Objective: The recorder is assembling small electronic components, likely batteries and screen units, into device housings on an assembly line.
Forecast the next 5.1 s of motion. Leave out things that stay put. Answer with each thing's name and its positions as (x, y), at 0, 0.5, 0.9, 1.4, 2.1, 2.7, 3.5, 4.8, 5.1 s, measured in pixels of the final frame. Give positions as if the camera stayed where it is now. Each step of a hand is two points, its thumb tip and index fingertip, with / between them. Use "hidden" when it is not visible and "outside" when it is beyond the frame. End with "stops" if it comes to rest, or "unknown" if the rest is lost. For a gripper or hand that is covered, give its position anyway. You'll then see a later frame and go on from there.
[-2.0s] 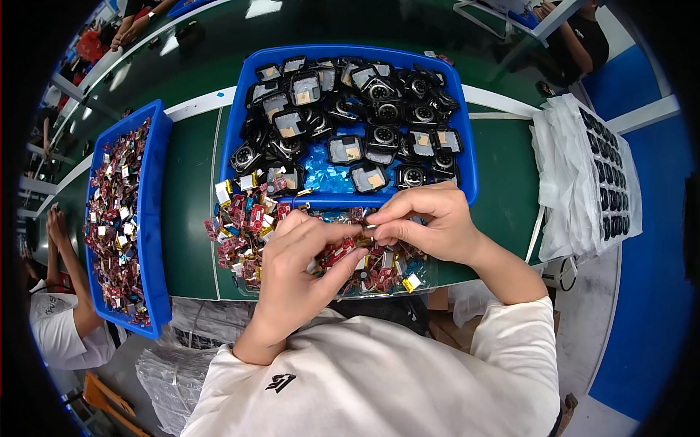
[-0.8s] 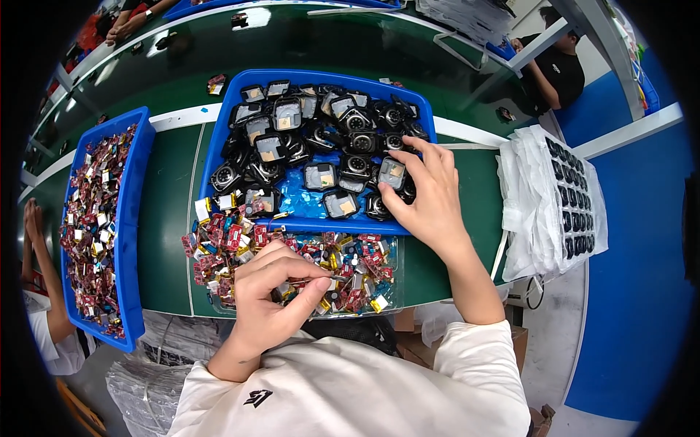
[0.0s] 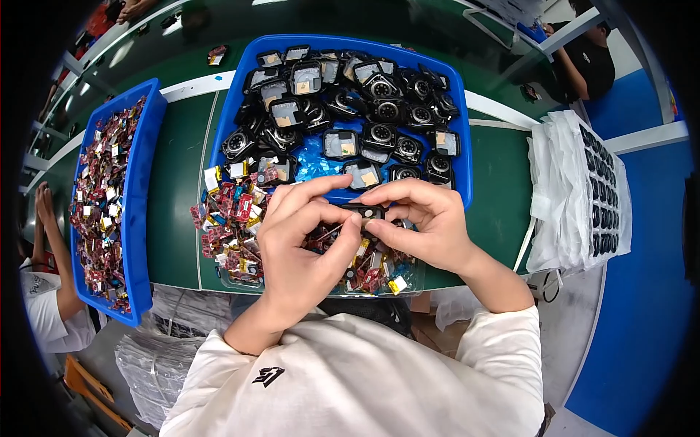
red circuit board with battery: (334, 229) (351, 224) (366, 220) (373, 224) (362, 217) (365, 220) stops
black smartwatch housing: (366, 214) (367, 205) (381, 206) (380, 211) (372, 211) (377, 215) (375, 219) stops
left hand: (351, 221)/(350, 216) (359, 221)/(358, 208) (353, 231)/(351, 217) (360, 242)/(357, 230) (349, 235)/(341, 230) (353, 236)/(346, 228) (353, 229)/(346, 216) (357, 246)/(352, 213) (356, 243)/(351, 210)
right hand: (373, 227)/(363, 198) (381, 210)/(375, 195) (389, 202)/(382, 178) (386, 217)/(396, 207) (381, 213)/(374, 196) (379, 216)/(378, 202) (374, 225)/(374, 205) (377, 216)/(373, 197) (377, 217)/(373, 198)

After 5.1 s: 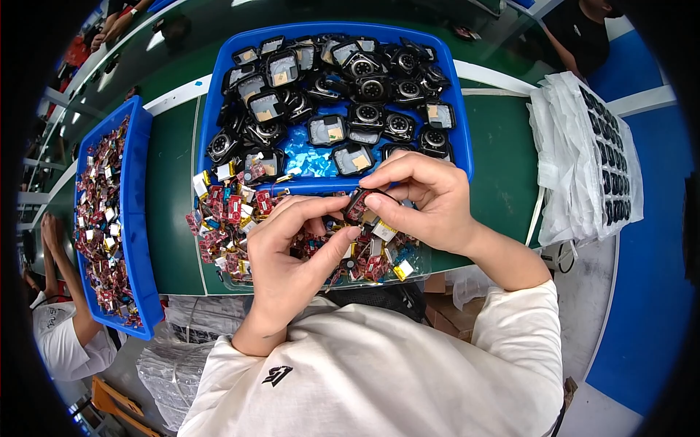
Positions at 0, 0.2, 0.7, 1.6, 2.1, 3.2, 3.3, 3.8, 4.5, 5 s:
red circuit board with battery: (359, 209) (359, 207) (359, 205) (364, 207) (370, 198) (394, 152) (435, 101) (503, 54) (511, 56) (515, 58)
black smartwatch housing: (366, 206) (367, 205) (364, 203) (371, 205) (377, 196) (398, 154) (439, 104) (505, 53) (512, 56) (516, 58)
left hand: (353, 232)/(343, 198) (351, 234)/(344, 200) (352, 236)/(346, 200) (202, 207)/(200, 195) (142, 211)/(142, 203) (156, 214)/(157, 207) (159, 214)/(160, 208) (172, 206)/(174, 202) (169, 197)/(184, 202) (216, 192)/(209, 177)
right hand: (371, 202)/(364, 182) (372, 201)/(363, 180) (375, 199)/(362, 179) (376, 197)/(366, 183) (381, 190)/(370, 172) (418, 143)/(403, 122) (456, 94)/(442, 75) (513, 54)/(514, 49) (522, 59)/(527, 58) (524, 57)/(527, 57)

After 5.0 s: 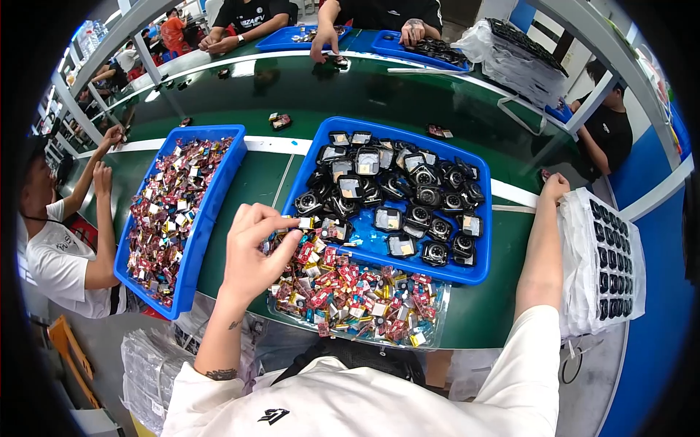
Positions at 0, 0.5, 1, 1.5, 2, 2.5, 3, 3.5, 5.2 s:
red circuit board with battery: (546, 175) (532, 171) (531, 161) (531, 161) (531, 161) (531, 161) hidden hidden hidden
black smartwatch housing: (547, 175) (533, 171) (531, 161) (531, 161) (531, 161) (531, 161) hidden hidden hidden
red circuit board with battery: (297, 226) (302, 225) (420, 135) (432, 151) (413, 137) (411, 143) (400, 133) (408, 134) (404, 177)
black smartwatch housing: (387, 219) (387, 219) (387, 219) (387, 219) (387, 219) (387, 219) (387, 219) (387, 219) (430, 116)
left hand: (291, 234)/(290, 220) (321, 229)/(318, 215) (414, 134)/(405, 116) (413, 136)/(419, 116) (395, 152)/(396, 127) (410, 151)/(406, 125) (404, 143)/(408, 130) (408, 131)/(407, 132) (415, 189)/(414, 181)
right hand: (553, 174)/(555, 173) (548, 166)/(547, 168) (442, 146)/(439, 130) (440, 160)/(452, 127) (428, 148)/(433, 125) (438, 141)/(437, 122) (446, 136)/(450, 123) (441, 138)/(449, 128) (443, 113)/(443, 111)

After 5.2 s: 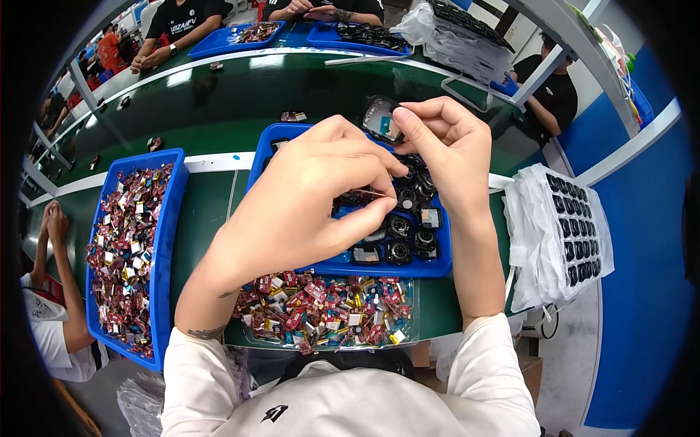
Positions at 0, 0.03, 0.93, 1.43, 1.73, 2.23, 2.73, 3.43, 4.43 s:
red circuit board with battery: (363, 194) (360, 196) (366, 188) (326, 162) (317, 153) (319, 153) (356, 136) (366, 137) (370, 128)
black smartwatch housing: (383, 120) (383, 120) (382, 126) (379, 137) (369, 145) (367, 145) (383, 132) (378, 137) (374, 129)
left hand: (377, 205)/(374, 198) (374, 201)/(373, 193) (373, 186)/(373, 178) (365, 161)/(359, 157) (353, 145)/(345, 144) (349, 139)/(343, 139) (359, 138)/(351, 131) (359, 143)/(352, 140) (363, 136)/(350, 127)
right hand: (396, 116)/(396, 112) (398, 114)/(398, 111) (401, 117)/(402, 116) (393, 125)/(390, 109) (372, 150)/(366, 124) (369, 148)/(363, 124) (394, 126)/(395, 110) (392, 130)/(383, 110) (389, 130)/(391, 112)

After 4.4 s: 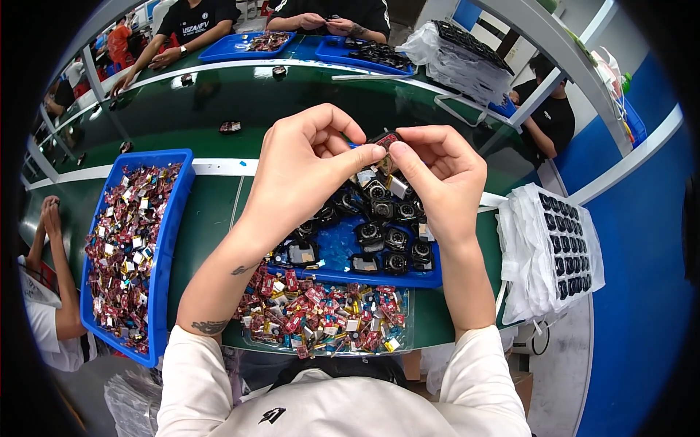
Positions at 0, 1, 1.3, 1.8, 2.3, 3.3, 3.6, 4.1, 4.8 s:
red circuit board with battery: (384, 144) (479, 174) (477, 175) (454, 178) stops
black smartwatch housing: (386, 145) (481, 172) (478, 173) (451, 176) stops
red circuit board with battery: hidden hidden hidden (279, 278) (321, 212) (375, 182) (387, 180) (360, 171) (359, 177)
left hand: (371, 151)/(359, 142) (331, 106)/(331, 107) (336, 95)/(337, 121) (338, 119)/(351, 119) (340, 142)/(336, 144) (365, 177)/(352, 179) (372, 189)/(365, 173) (377, 181)/(369, 173) (383, 185)/(381, 184)
right hand: (396, 147)/(398, 131) (486, 168)/(487, 169) (472, 157)/(477, 153) (314, 285)/(299, 277) (332, 214)/(325, 197) (390, 185)/(398, 167) (399, 194)/(405, 169) (400, 175)/(398, 160) (403, 190)/(402, 193)

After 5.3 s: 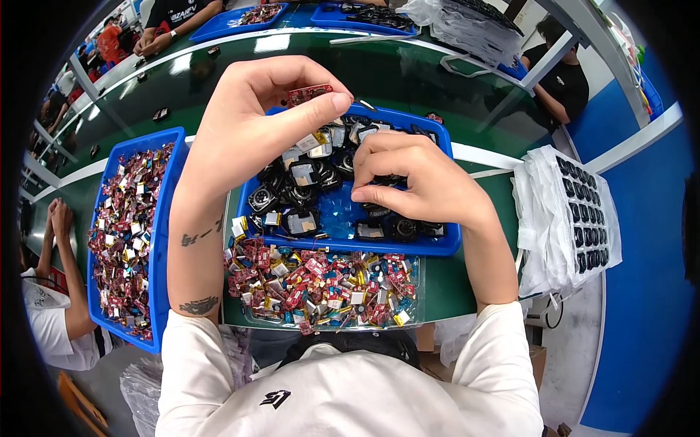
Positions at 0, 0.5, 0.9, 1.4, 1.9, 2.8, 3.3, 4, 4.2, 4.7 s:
red circuit board with battery: (310, 96) (313, 102) (311, 107) (338, 118) (341, 119) (385, 120) (390, 130) (386, 131) (386, 130) (402, 119)
black smartwatch housing: (373, 196) (373, 196) (375, 188) (377, 125) (378, 123) (401, 119) (407, 129) (403, 129) (400, 130) (407, 119)
left hand: (341, 103)/(338, 100) (346, 108)/(342, 106) (347, 113)/(339, 116) (356, 120)/(355, 119) (361, 116)/(360, 114) (370, 130)/(366, 123) (376, 143)/(370, 141) (373, 140)/(366, 138) (373, 141)/(368, 139) (350, 112)/(337, 100)
right hand: (371, 201)/(344, 175) (381, 217)/(370, 185) (378, 186)/(370, 172) (382, 126)/(382, 105) (379, 127)/(383, 105) (409, 109)/(399, 101) (401, 125)/(403, 112) (397, 129)/(406, 113) (392, 132)/(404, 116) (418, 108)/(412, 94)

